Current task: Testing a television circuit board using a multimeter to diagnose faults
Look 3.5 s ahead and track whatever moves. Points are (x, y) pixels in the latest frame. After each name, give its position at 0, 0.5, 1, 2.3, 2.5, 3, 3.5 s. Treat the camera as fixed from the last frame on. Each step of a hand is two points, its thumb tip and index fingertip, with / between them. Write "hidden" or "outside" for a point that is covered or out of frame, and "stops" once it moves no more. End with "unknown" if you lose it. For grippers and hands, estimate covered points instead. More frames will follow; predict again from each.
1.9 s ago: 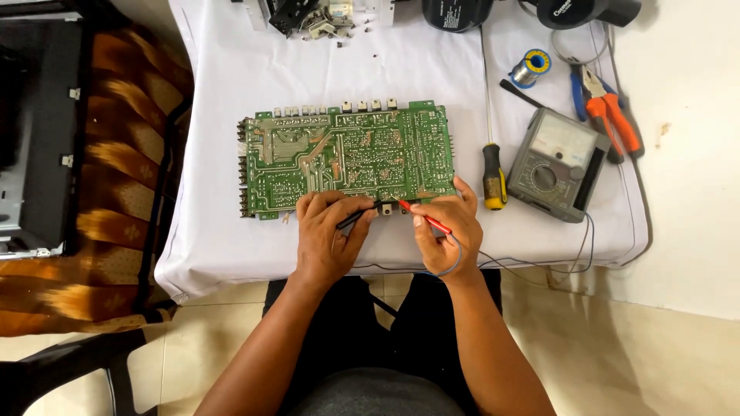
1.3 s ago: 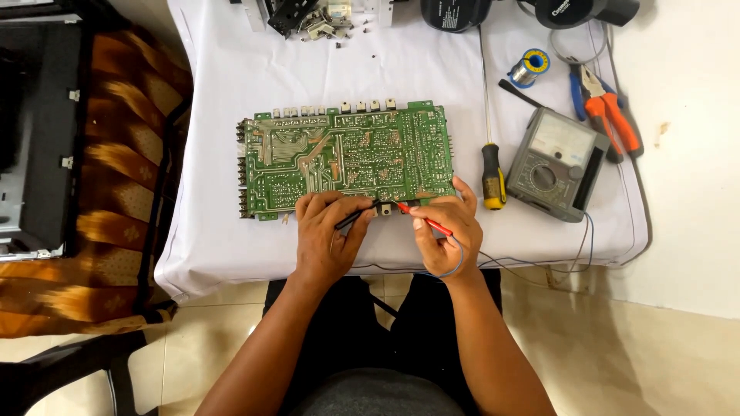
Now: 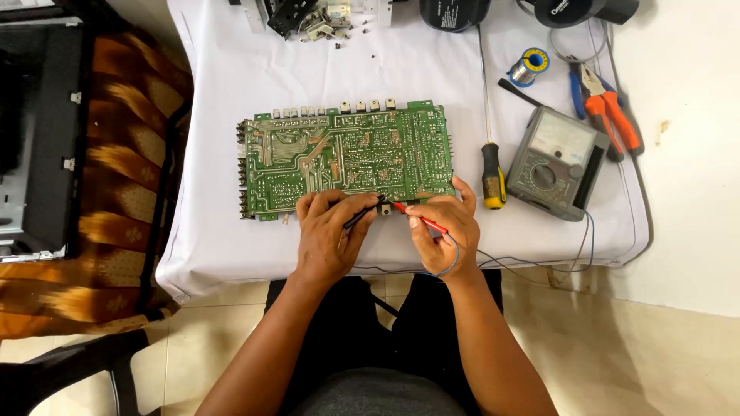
red multimeter probe: (421, 217) (421, 217) (423, 214) (463, 184) (466, 181) (386, 233) (393, 233)
black multimeter probe: (360, 214) (359, 214) (353, 216) (341, 239) (339, 241) (350, 250) (360, 239)
left hand: (374, 211)/(375, 202) (372, 211)/(373, 203) (367, 213)/(370, 206) (356, 233)/(355, 225) (353, 236)/(353, 228) (363, 250)/(359, 236) (363, 246)/(358, 235)

